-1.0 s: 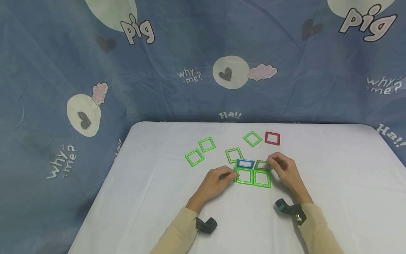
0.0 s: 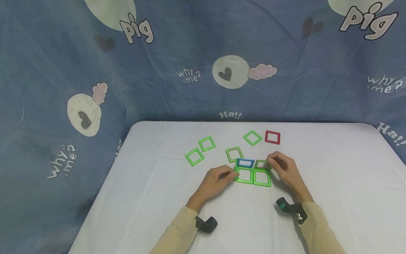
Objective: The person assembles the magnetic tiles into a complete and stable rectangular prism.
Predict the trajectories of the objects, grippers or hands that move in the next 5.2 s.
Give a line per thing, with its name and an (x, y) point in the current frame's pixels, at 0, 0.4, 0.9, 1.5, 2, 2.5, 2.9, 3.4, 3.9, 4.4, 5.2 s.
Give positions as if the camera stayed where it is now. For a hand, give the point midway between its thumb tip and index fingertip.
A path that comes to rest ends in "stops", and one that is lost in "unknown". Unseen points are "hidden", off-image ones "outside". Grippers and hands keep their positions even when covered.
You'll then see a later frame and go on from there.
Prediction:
green and red square magnetic tile: (235, 155) (235, 155) (235, 155) (235, 155) (235, 155) (235, 155) (235, 155) (235, 155) (233, 154) (237, 153) (251, 153)
right hand: (261, 160) (259, 161) (259, 160) (266, 156) (264, 155) (255, 157) (247, 155) (237, 153) (232, 156) (236, 156) (250, 159)

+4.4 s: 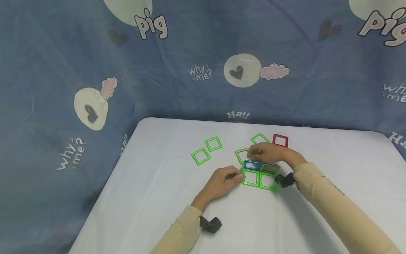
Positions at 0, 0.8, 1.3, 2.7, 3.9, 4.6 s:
green and red square magnetic tile: (244, 155) (258, 156) (265, 156) (277, 151) (287, 166) (293, 170)
left hand: (237, 177) (237, 177) (237, 177) (234, 169) (236, 178) (236, 178)
right hand: (244, 158) (258, 162) (262, 163) (269, 147) (283, 158) (291, 163)

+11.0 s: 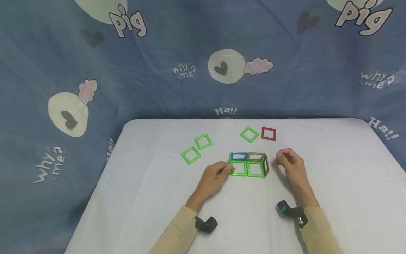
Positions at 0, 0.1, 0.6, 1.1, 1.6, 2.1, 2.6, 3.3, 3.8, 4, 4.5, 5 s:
green and red square magnetic tile: (268, 134) (268, 134) (268, 134) (268, 134) (268, 133) (268, 134) (267, 136) (276, 132) (279, 134) (280, 136) (280, 142) (284, 143)
right hand: (270, 154) (270, 151) (269, 145) (269, 140) (268, 137) (265, 137) (264, 140) (274, 135) (280, 135) (281, 137) (281, 142) (282, 145)

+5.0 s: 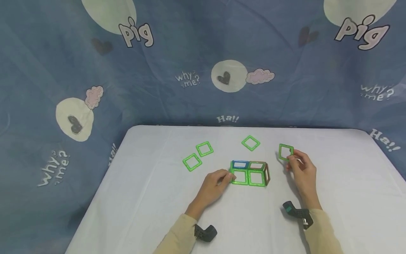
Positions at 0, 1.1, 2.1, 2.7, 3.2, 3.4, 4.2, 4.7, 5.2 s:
green and red square magnetic tile: (286, 152) (287, 149) (271, 159) (260, 164) (256, 167) (255, 169) (249, 173) (245, 175) (242, 177)
right hand: (283, 154) (288, 148) (269, 154) (259, 161) (254, 165) (251, 166) (245, 169) (243, 172) (240, 175)

